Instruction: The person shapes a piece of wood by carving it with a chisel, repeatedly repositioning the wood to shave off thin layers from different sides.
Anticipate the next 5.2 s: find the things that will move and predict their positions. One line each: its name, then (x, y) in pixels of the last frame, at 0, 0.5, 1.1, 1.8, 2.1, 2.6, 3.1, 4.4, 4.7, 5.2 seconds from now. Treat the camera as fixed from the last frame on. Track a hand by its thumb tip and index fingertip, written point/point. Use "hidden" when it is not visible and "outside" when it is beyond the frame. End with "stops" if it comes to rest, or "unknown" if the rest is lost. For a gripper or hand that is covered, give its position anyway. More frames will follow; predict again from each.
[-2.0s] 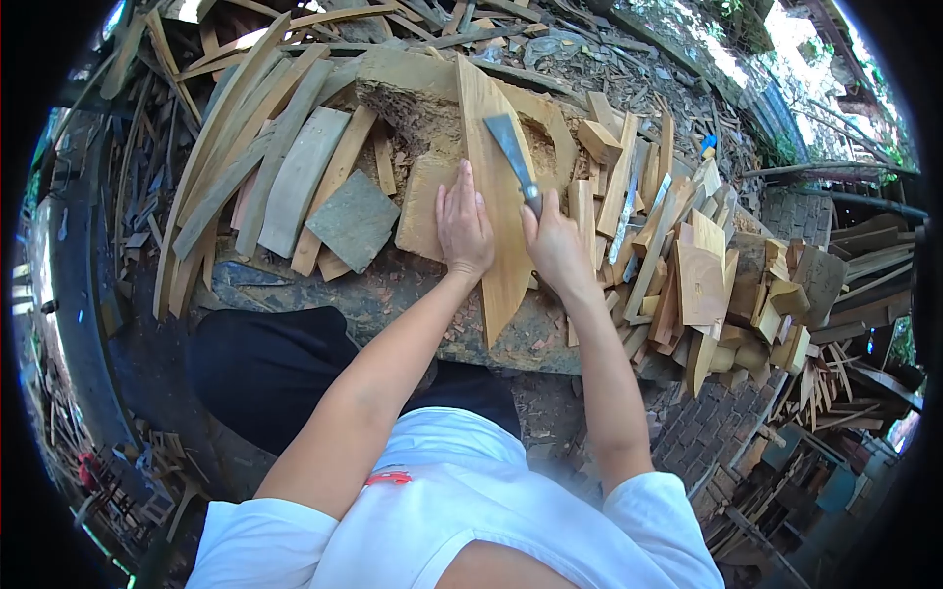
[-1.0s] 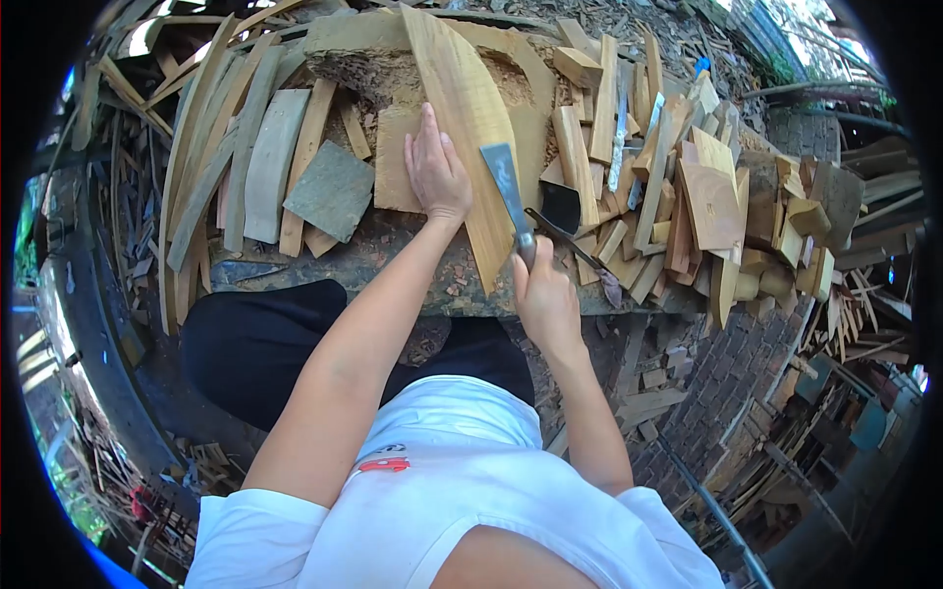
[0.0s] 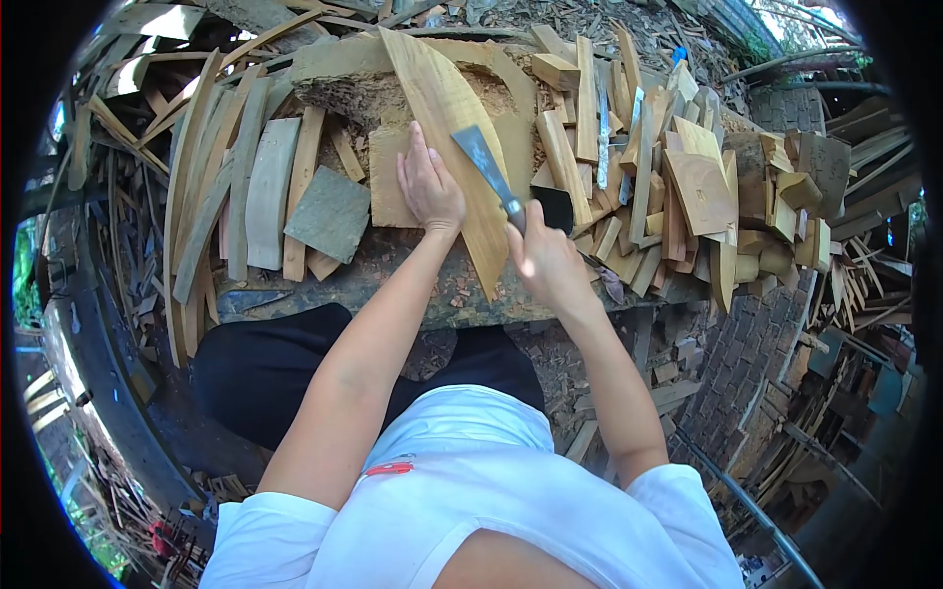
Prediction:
wide-bladed chisel with dark handle: (504, 194) (489, 156) (478, 144) (537, 279) (535, 292) (520, 245) (519, 235) (500, 150) (524, 216) (522, 200)
right hand: (513, 233)/(533, 225) (497, 194)/(519, 185) (482, 176)/(506, 169) (536, 313)/(555, 304) (534, 325)/(554, 321) (515, 273)/(538, 270) (520, 270)/(539, 266) (505, 184)/(528, 182) (526, 245)/(548, 241) (527, 230)/(550, 227)

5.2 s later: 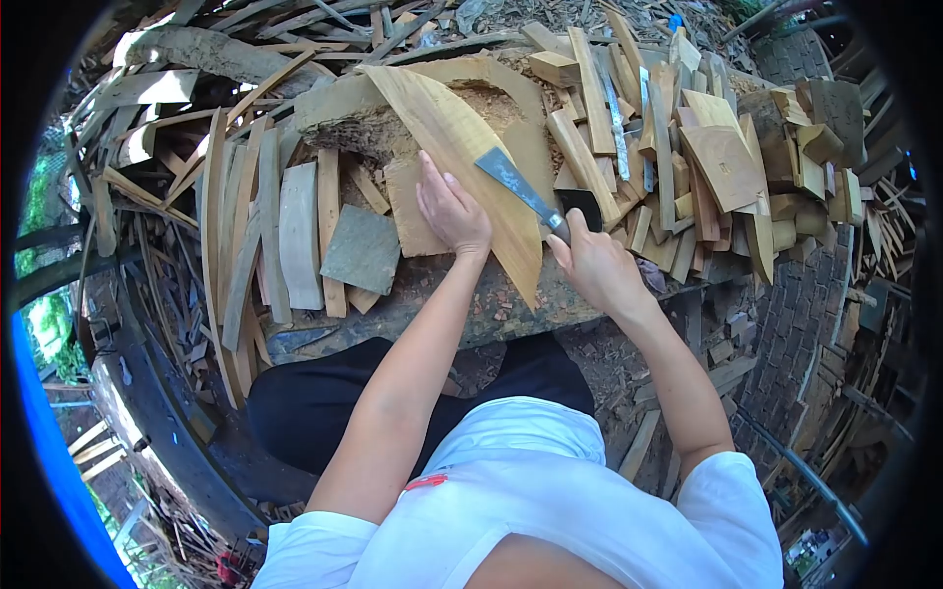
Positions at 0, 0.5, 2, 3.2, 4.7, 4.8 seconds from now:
wide-bladed chisel with dark handle: (542, 211) (535, 197) (564, 254) (554, 248) (559, 293) (569, 319)
right hand: (552, 240)/(575, 233) (542, 224)/(567, 218) (568, 280)/(588, 273) (561, 275)/(582, 271) (572, 340)/(578, 304) (578, 361)/(586, 328)

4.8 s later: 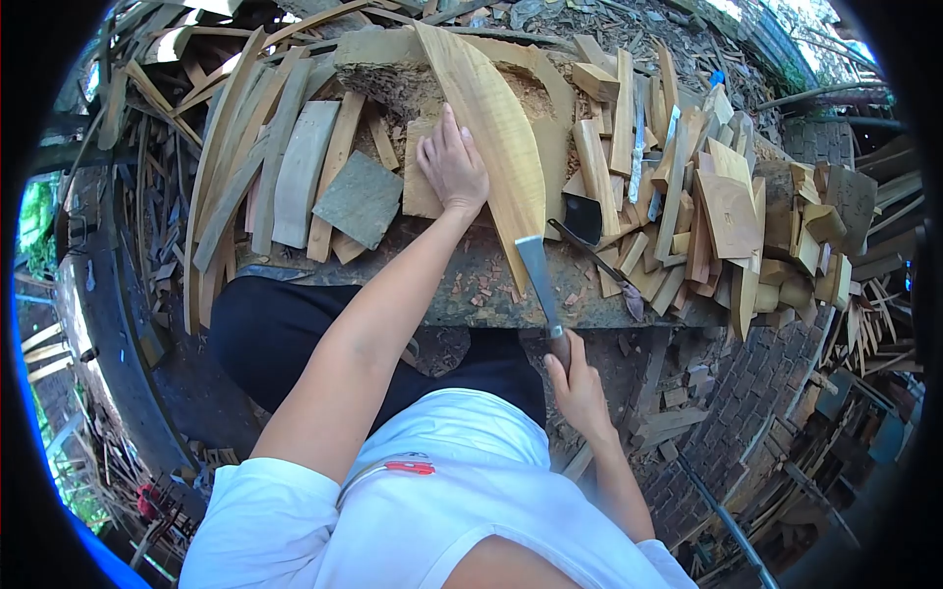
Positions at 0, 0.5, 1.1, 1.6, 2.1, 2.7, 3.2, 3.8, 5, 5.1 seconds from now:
wide-bladed chisel with dark handle: (551, 315) (552, 328) (550, 300) (544, 290) (555, 293) (553, 262) (545, 218) (546, 199) (547, 226) (522, 177)
right hand: (551, 359)/(566, 329) (552, 367)/(569, 344) (549, 340)/(569, 325) (544, 331)/(564, 318) (554, 330)/(571, 322) (556, 305)/(574, 303) (552, 260)/(572, 256) (553, 239)/(576, 239) (552, 262)/(575, 263) (533, 216)/(557, 221)

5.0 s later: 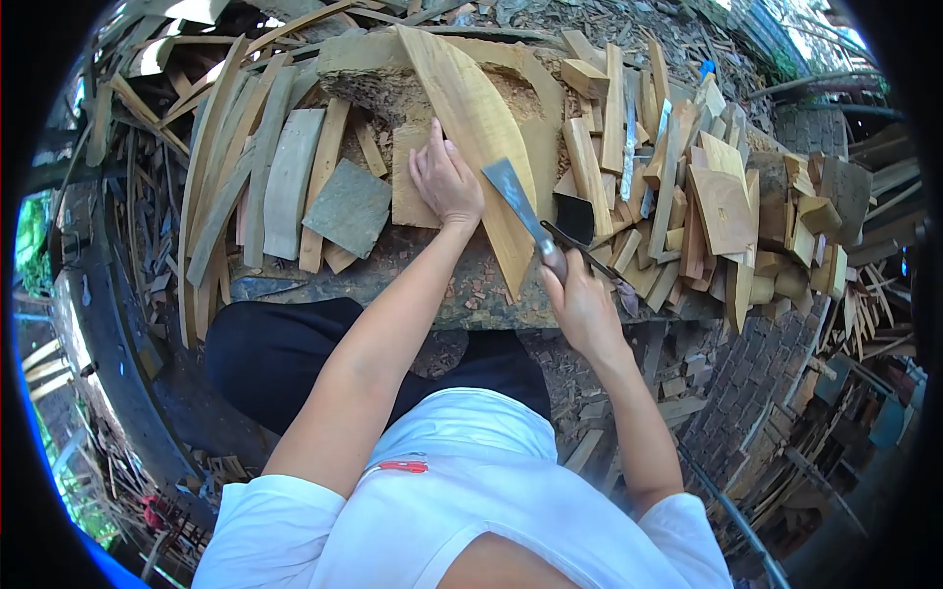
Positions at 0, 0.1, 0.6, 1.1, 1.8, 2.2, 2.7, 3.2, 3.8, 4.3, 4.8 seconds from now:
wide-bladed chisel with dark handle: (538, 233) (512, 184) (523, 185) (532, 180) (538, 221) (539, 264) (534, 280) (524, 242) (512, 210) (499, 170) (490, 147)
right hand: (544, 270)/(567, 269) (524, 224)/(549, 226) (533, 226)/(557, 224) (543, 220)/(563, 221) (548, 267)/(566, 263) (545, 304)/(565, 300) (539, 321)/(559, 317) (532, 284)/(554, 281) (519, 252)/(544, 249) (510, 210)/(537, 210) (506, 182)/(534, 186)

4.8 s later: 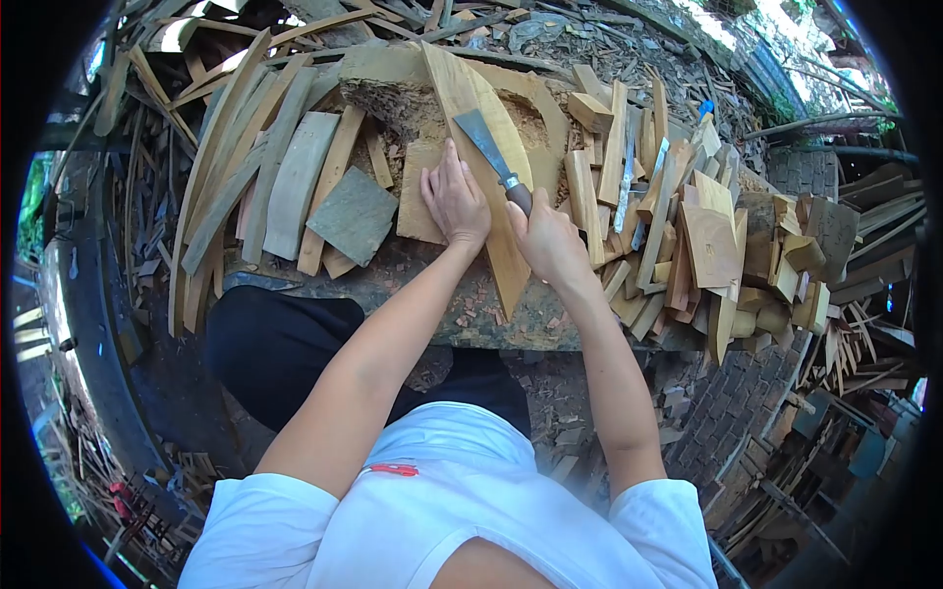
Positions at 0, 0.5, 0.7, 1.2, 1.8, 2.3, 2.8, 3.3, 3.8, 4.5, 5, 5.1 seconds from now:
wide-bladed chisel with dark handle: (501, 171) (517, 162) (546, 232) (547, 221) (526, 161) (515, 145) (512, 165) (491, 152) (484, 142) (503, 166) (490, 133) (484, 120)
right hand: (512, 205)/(538, 212) (525, 202)/(549, 210) (549, 263)/(569, 269) (551, 256)/(571, 259) (537, 192)/(558, 199) (525, 177)/(547, 184) (522, 198)/(547, 202) (500, 186)/(526, 191) (495, 180)/(521, 183) (508, 196)/(533, 200) (493, 159)/(519, 162) (494, 156)/(521, 159)

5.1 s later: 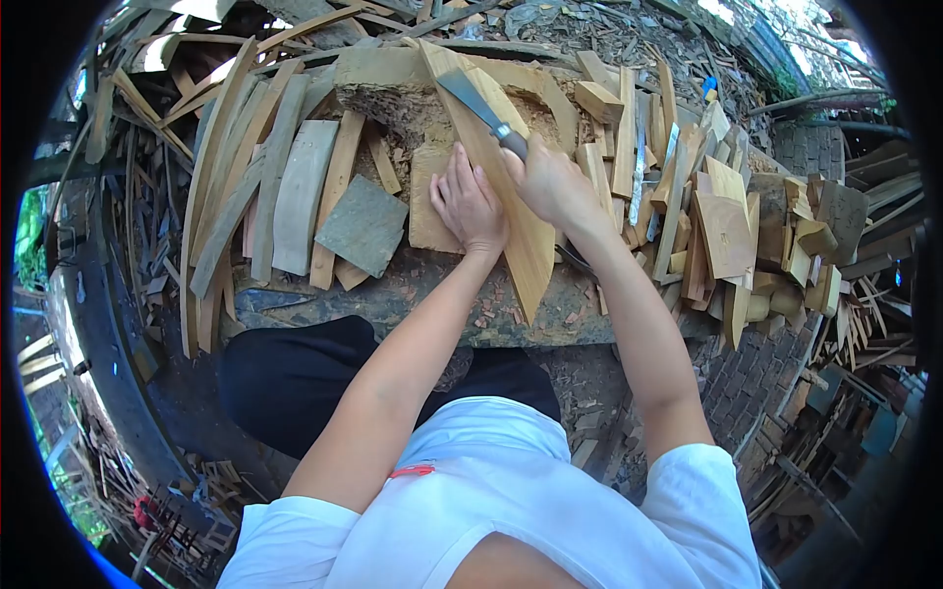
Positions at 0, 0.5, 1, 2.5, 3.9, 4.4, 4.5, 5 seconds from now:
wide-bladed chisel with dark handle: (494, 122) (536, 182) (540, 167) (504, 128) (491, 120) (471, 83) (471, 85) (496, 104)
right hand: (508, 162)/(534, 161) (543, 211)/(567, 214) (548, 195)/(572, 201) (513, 157)/(538, 164) (498, 148)/(523, 155) (475, 102)/(501, 112) (478, 105)/(502, 118) (507, 137)/(531, 143)

